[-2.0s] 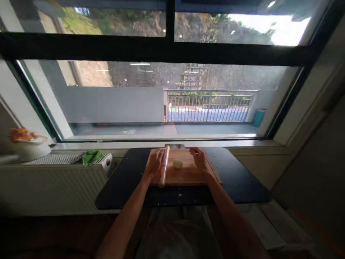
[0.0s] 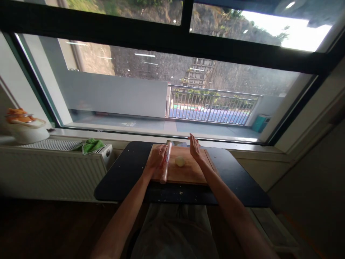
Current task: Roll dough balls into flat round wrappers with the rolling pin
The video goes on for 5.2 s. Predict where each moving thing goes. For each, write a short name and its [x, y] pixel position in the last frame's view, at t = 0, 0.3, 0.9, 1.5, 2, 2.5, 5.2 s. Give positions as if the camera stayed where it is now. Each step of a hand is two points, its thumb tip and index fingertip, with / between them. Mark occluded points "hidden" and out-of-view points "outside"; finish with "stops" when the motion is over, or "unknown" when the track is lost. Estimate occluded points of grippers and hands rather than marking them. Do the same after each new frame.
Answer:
left hand: [166, 145]/[169, 149] [164, 144]/[167, 149] [164, 147]/[164, 148] [163, 145]/[162, 149] [162, 144]/[163, 148] [163, 144]/[164, 148] [178, 142]/[179, 136]
right hand: [190, 138]/[186, 136] [196, 143]/[191, 144] [188, 145]/[189, 151] [187, 144]/[187, 151] [170, 151]/[168, 145] [168, 149]/[170, 141] [187, 136]/[182, 136]

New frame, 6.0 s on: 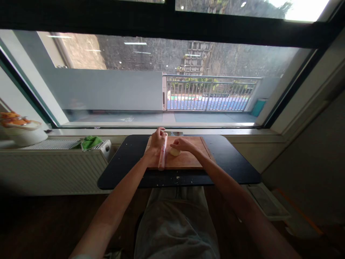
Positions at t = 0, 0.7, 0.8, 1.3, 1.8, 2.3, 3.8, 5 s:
pale dough ball: [175, 151] [177, 136] [174, 133] [173, 136] [171, 135] [171, 139] [174, 137] [173, 133]
left hand: [164, 133]/[165, 129] [175, 135]/[174, 135] [176, 135]/[175, 133] [172, 137]/[173, 135] [171, 134]/[170, 133] [173, 135]/[174, 136] [174, 136]/[172, 135] [170, 132]/[169, 133]
right hand: [170, 145]/[174, 148] [176, 136]/[175, 133] [174, 133]/[173, 130] [174, 135]/[173, 133] [175, 133]/[171, 132] [174, 134]/[172, 135] stops

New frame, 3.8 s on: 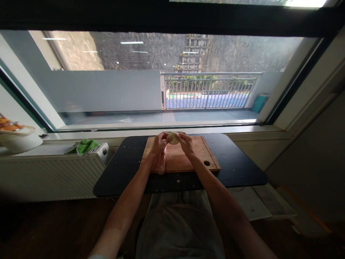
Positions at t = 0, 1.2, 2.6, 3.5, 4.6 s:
pale dough ball: [173, 138] [171, 134] [169, 136] [172, 140] [175, 151]
left hand: [174, 137]/[172, 136] [169, 133]/[168, 133] [169, 134]/[167, 132] [174, 140]/[174, 138] [161, 149]/[157, 147]
right hand: [175, 133]/[172, 134] [173, 133]/[173, 135] [170, 134]/[171, 136] [174, 133]/[172, 136] [175, 144]/[175, 147]

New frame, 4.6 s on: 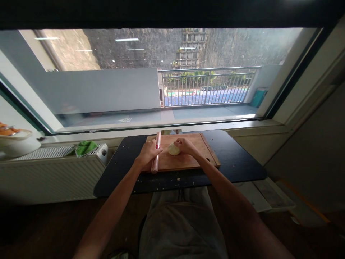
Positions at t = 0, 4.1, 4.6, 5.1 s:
right hand: [174, 143]/[175, 146] [163, 132]/[161, 128] [160, 139]/[159, 134] [169, 129]/[166, 125]

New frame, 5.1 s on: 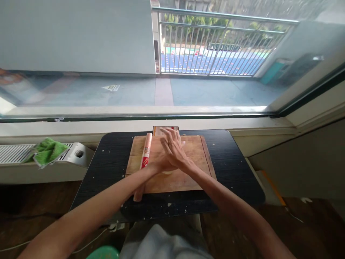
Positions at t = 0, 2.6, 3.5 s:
pale dough ball: [168, 170] [168, 163] [168, 163]
wooden rolling pin with red label: [144, 162] [144, 162] [160, 157]
left hand: [180, 144]/[181, 136] [177, 137]/[180, 134] [160, 159]/[163, 150]
right hand: [162, 137]/[159, 128] [177, 133]/[172, 123] [178, 148]/[173, 147]

